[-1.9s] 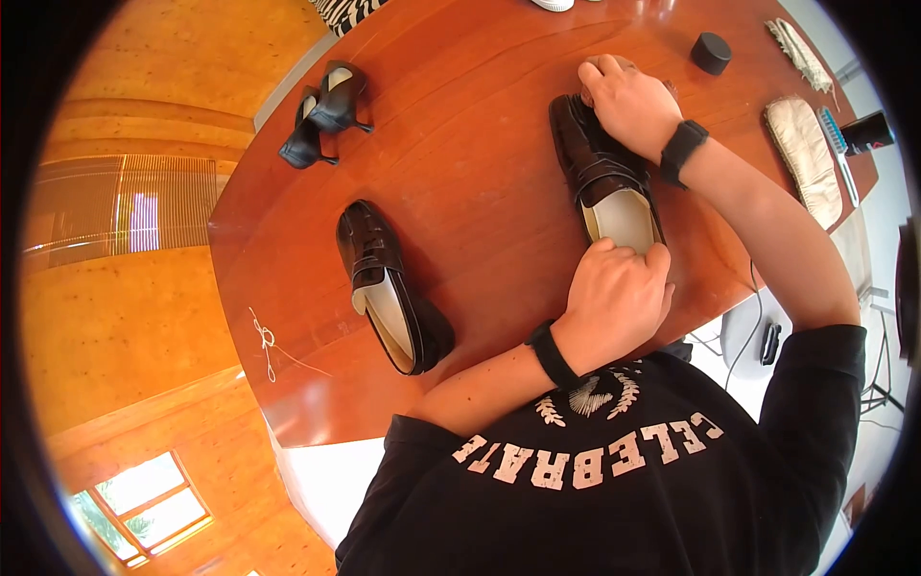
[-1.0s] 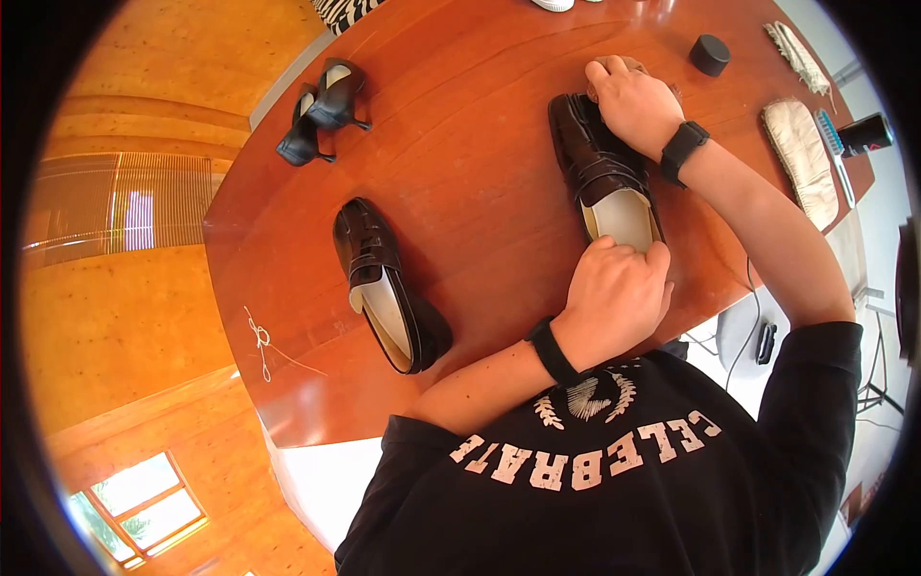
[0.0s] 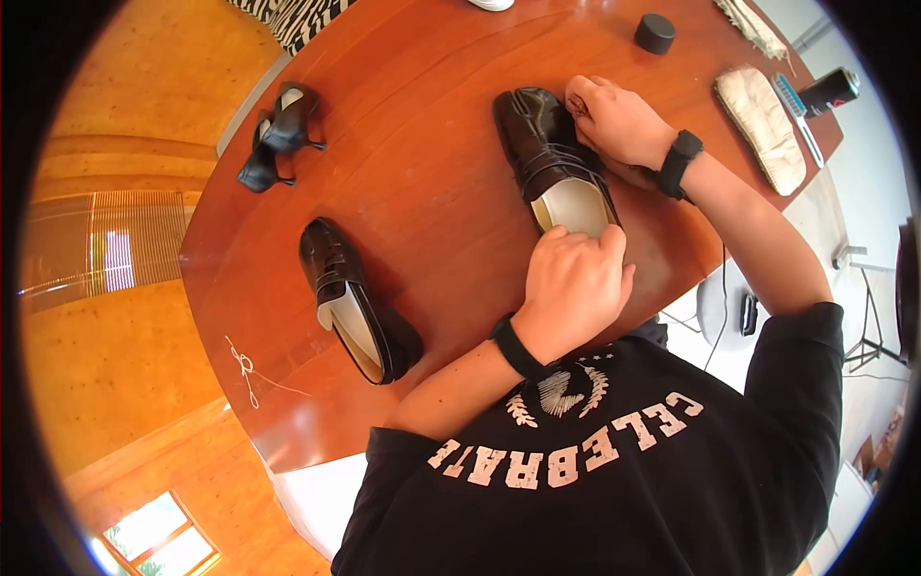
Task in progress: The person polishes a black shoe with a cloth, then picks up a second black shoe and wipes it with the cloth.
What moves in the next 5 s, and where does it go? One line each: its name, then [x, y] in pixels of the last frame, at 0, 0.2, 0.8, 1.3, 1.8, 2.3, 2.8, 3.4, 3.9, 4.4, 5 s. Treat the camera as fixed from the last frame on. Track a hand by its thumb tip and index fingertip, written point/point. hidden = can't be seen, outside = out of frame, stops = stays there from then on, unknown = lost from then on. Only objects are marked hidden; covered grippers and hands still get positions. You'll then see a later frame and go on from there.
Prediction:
black leather loafer: [554, 166] [555, 165] [554, 166] [555, 164] [554, 168] [546, 178] [532, 183] [536, 190] [536, 175] [540, 157] [542, 164]
brown polishing cloth: [591, 127] [601, 136] [543, 78] [539, 81] [613, 160] [618, 200] [593, 200] [577, 158] [591, 165] [515, 79] [463, 104]
left hand: [622, 268]/[607, 260] [623, 267]/[607, 260] [622, 269]/[606, 260] [622, 268]/[605, 259] [623, 267]/[604, 258] [578, 297]/[572, 263] [565, 304]/[585, 253] [576, 282]/[585, 249] [600, 257]/[575, 245] [623, 260]/[603, 246] [617, 259]/[601, 249]
right hand: [580, 114]/[575, 101] [579, 112]/[574, 85] [545, 104]/[531, 92] [554, 110]/[535, 96] [600, 158]/[587, 127] [616, 256]/[609, 211] [608, 262]/[590, 232] [584, 209]/[569, 174] [604, 192]/[582, 146] [537, 106]/[521, 95] [499, 115]/[483, 114]

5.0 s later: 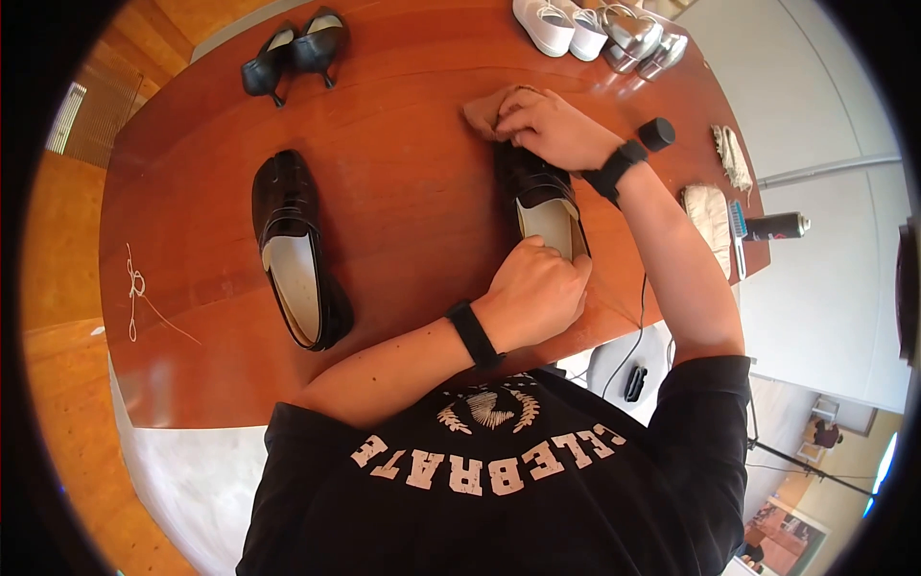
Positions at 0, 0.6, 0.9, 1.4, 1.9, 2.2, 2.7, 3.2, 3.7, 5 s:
black leather loafer: [541, 194] [538, 191] [537, 187] [533, 188] [540, 189] [531, 206] [510, 232] [499, 233] [512, 248] [473, 309]
brown polishing cloth: [492, 114] [483, 99] [485, 91] [494, 92] [495, 89] [509, 103] [551, 103] [551, 134] [513, 194] hidden
left hand: [573, 294]/[565, 281] [569, 295]/[563, 282] [565, 294]/[564, 282] [557, 295]/[557, 284] [559, 299]/[551, 284] [506, 307]/[498, 296] [490, 278]/[461, 265] [519, 251]/[480, 249] [507, 229]/[493, 238] [476, 368]/[452, 304]
right hand: [518, 138]/[503, 131] [502, 116]/[489, 111] [501, 112]/[492, 106] [507, 114]/[499, 107] [497, 112]/[495, 109] [515, 114]/[507, 119] [559, 94]/[545, 96] [565, 131]/[548, 129] [518, 195]/[497, 187] [512, 263]/[500, 261]

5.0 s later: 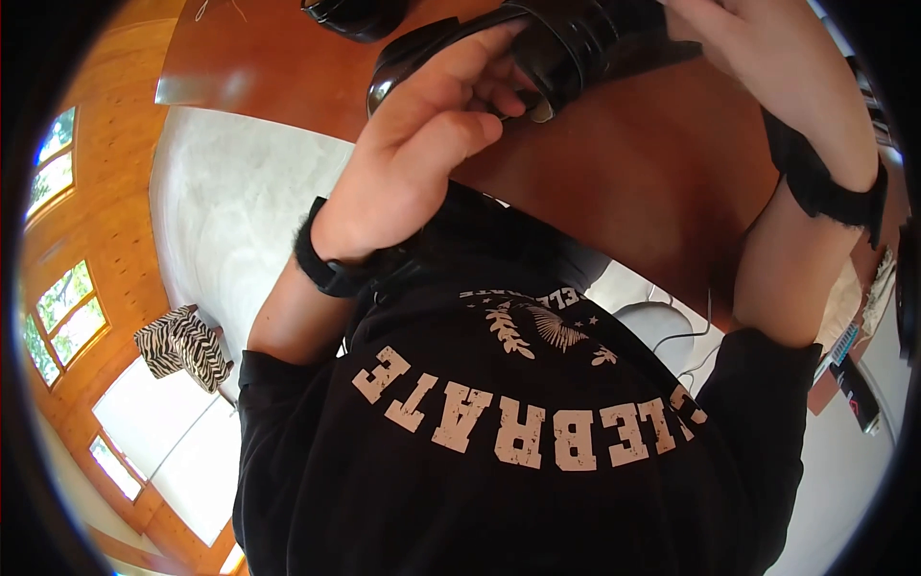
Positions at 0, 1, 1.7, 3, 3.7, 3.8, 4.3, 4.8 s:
black leather loafer: [547, 50] [534, 68] [554, 70] [556, 23] [543, 15] stops
brown polishing cloth: hidden [599, 19] outside outside outside outside outside outside
left hand: [485, 127]/[524, 39] [436, 150]/[389, 34] [503, 151]/[398, 34] [470, 103]/[418, 25] [439, 61]/[414, 13] [427, 49]/outside [123, 78]/outside unknown
right hand: outside [619, 51]/[605, 33] [650, 13]/outside outside [644, 10]/outside [650, 9]/outside [668, 0]/outside unknown

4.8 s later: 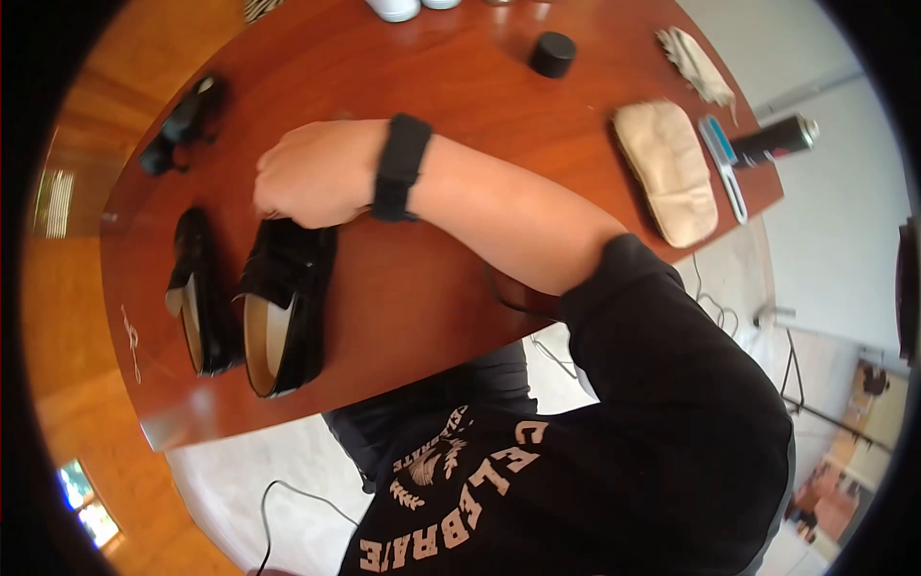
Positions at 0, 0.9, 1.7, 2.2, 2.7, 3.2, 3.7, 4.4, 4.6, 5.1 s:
brown polishing cloth: [256, 228] [267, 213] stops

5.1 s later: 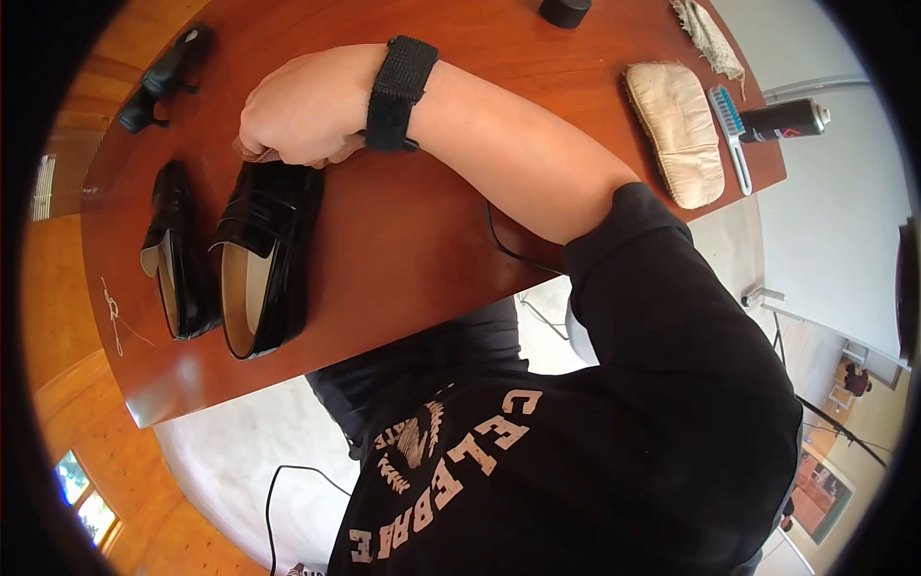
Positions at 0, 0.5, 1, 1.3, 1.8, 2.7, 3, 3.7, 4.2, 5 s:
brown polishing cloth: [255, 151] [255, 151] [276, 118] [274, 118] [273, 121] [272, 122] [272, 123] [271, 119] [269, 127] [270, 128]
left hand: [223, 465]/[215, 463] [192, 499]/[182, 500] [77, 411]/[76, 410] [80, 367]/[78, 352] [83, 367]/[82, 350] [86, 363]/[91, 348] [86, 360]/[90, 337] [99, 499]/[99, 501] [144, 489]/[145, 493] [183, 471]/[184, 475]
right hand: [305, 144]/[302, 146] [304, 145]/[299, 146] [297, 118]/[265, 114] stops

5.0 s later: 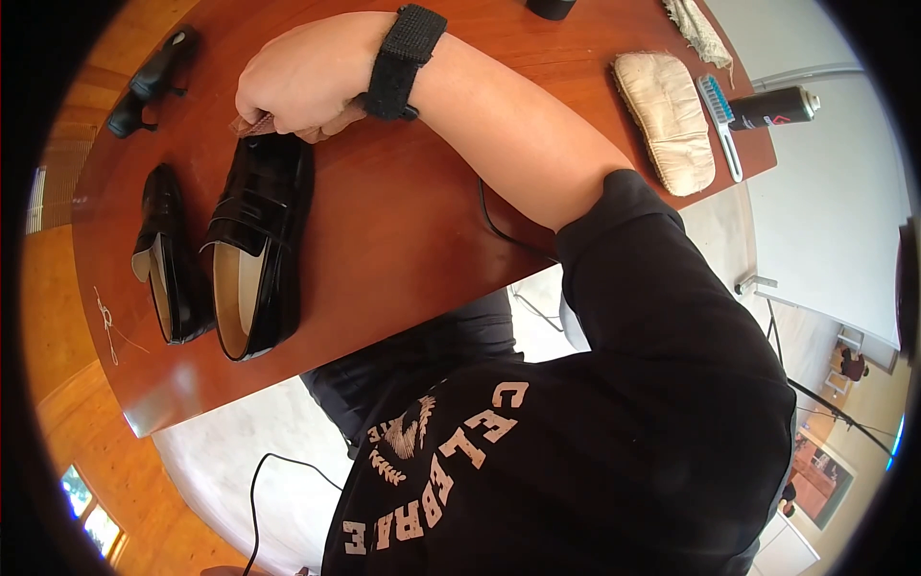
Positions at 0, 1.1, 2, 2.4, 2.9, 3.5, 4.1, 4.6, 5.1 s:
brown polishing cloth: [259, 125] [256, 127] [255, 129] [255, 129] [256, 132] [254, 132] [255, 127] [276, 110] [272, 113]
left hand: [181, 477]/[183, 482] [197, 480]/[197, 484] [203, 479]/[204, 484] [205, 477]/[206, 483] [209, 469]/[212, 474] [209, 475]/[212, 481] [145, 564]/[156, 567] [109, 417]/[117, 411] [118, 414]/[121, 399]
right hand: [306, 116]/[301, 110] [302, 119]/[298, 118] [297, 120]/[296, 120] [294, 122]/[297, 121] [322, 119]/[310, 114] [320, 120]/[307, 116] [285, 126]/[279, 129] [291, 108]/[259, 106] [293, 110]/[254, 110]

